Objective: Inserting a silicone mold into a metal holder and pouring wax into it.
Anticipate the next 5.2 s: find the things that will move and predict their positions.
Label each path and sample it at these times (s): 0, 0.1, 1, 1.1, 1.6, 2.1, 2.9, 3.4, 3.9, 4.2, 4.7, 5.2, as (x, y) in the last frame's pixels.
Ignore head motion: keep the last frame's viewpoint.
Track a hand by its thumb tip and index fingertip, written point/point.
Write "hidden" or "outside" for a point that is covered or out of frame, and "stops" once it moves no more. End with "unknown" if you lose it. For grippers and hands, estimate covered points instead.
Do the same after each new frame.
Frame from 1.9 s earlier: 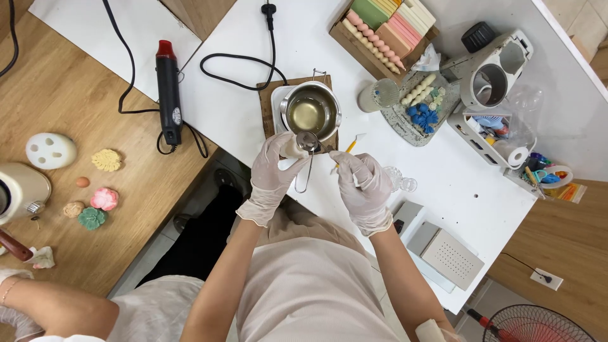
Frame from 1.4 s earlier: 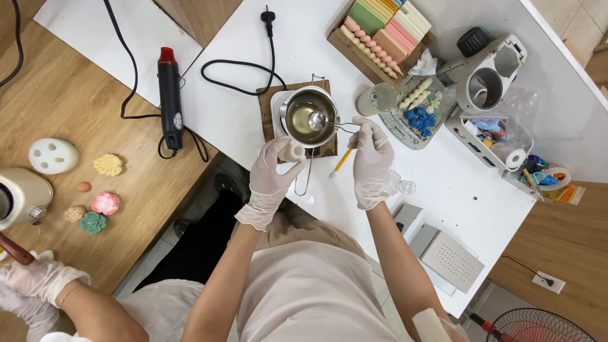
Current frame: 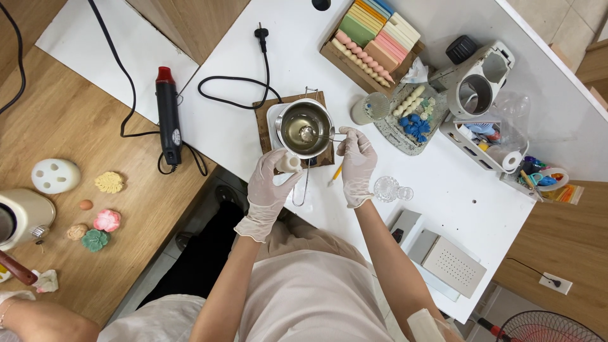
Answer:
small metal ladle with wire handle: (309, 134) (310, 134) (302, 153) (303, 154) (301, 154) (303, 154) (304, 128) (302, 133) (308, 131) (312, 135) (302, 153) (304, 156)
right hand: (352, 132)/(341, 132) (353, 132)/(342, 132) (355, 154)/(344, 151) (353, 156)/(343, 152) (343, 164)/(336, 158) (345, 164)/(339, 158) (331, 132)/(328, 125) (333, 131)/(328, 127) (353, 130)/(342, 129) (365, 133)/(352, 132) (355, 153)/(344, 150) (340, 170)/(336, 164)

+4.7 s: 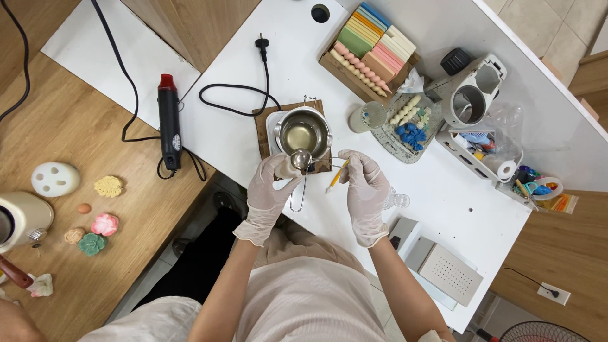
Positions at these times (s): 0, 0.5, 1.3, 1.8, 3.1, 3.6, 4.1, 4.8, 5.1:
small metal ladle with wire handle: (302, 160) (304, 162) (310, 139) (305, 140) (306, 154) (305, 159) (304, 160) (312, 146) (308, 142)
cylindrical white silicone mold: (287, 168) (289, 170) (289, 169) (288, 169) (289, 168) (288, 170) (288, 170) (287, 177) (280, 186)
left hand: (302, 179)/(283, 155) (302, 182)/(283, 158) (302, 179)/(281, 158) (300, 180)/(281, 158) (301, 180)/(284, 157) (302, 180)/(283, 158) (301, 180)/(284, 157) (298, 189)/(279, 167) (293, 197)/(273, 175)
right hand: (353, 159)/(343, 156) (339, 175)/(335, 169) (357, 142)/(346, 139) (331, 142)/(327, 137) (361, 152)/(349, 151) (351, 165)/(342, 161) (335, 178)/(330, 169) (354, 149)/(345, 145) (336, 150)/(332, 143)

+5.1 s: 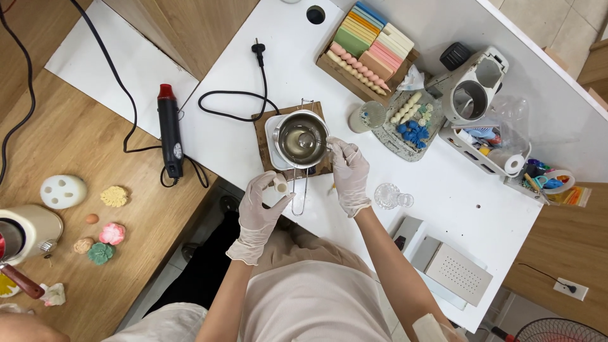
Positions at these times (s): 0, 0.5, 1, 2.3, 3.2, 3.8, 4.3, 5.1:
small metal ladle with wire handle: (307, 140) (300, 145) (303, 143) (302, 159) (306, 149) (303, 138) (304, 140) (300, 161)
cylindrical white silicone mold: (279, 185) (282, 181) (287, 171) stops
left hand: (293, 195)/(272, 174) (295, 191)/(275, 170) (299, 182)/(280, 161) stops
right hand: (335, 147)/(330, 140) (326, 145)/(322, 140) (341, 139)/(332, 138) (346, 165)/(339, 160) (361, 148)/(350, 146) (331, 139)/(327, 134) (345, 137)/(335, 136) (352, 158)/(341, 155)

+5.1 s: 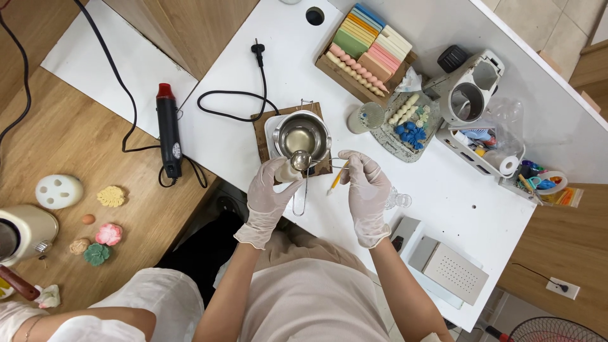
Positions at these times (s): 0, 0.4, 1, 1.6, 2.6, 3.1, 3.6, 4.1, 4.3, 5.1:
small metal ladle with wire handle: (301, 161) (301, 161) (304, 155) (304, 137) (305, 145) (301, 160) (302, 159) (301, 160) (307, 146) (297, 142)
right hand: (354, 159)/(343, 156) (339, 172)/(334, 165) (356, 159)/(347, 156) (332, 139)/(327, 134) (353, 143)/(342, 141) (350, 161)/(341, 158) (338, 175)/(333, 167) (346, 166)/(339, 162) (362, 144)/(349, 144) (332, 138)/(324, 136)

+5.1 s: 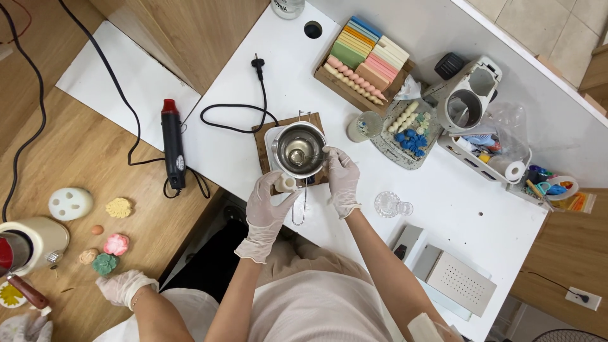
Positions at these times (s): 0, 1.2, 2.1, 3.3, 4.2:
small metal ladle with wire handle: (297, 157) (299, 170) (297, 174) (293, 159) (307, 158)
right hand: (331, 152)/(324, 150) (349, 167)/(338, 164) (327, 191)/(322, 180) (326, 153)/(319, 151) (355, 153)/(342, 152)

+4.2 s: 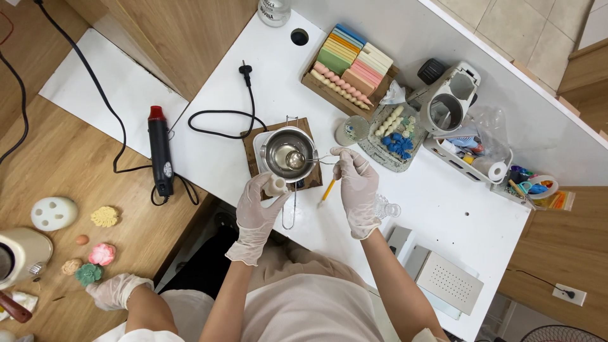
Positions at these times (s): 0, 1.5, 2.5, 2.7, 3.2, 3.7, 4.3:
small metal ladle with wire handle: (296, 160) (289, 168) (286, 163) (290, 161) (296, 160) (291, 174) (289, 174)
right hand: (344, 154)/(331, 153) (338, 161)/(328, 160) (320, 155)/(313, 154) (325, 154)/(317, 154) (343, 151)/(332, 150) (338, 168)/(329, 166) (321, 186)/(315, 178)

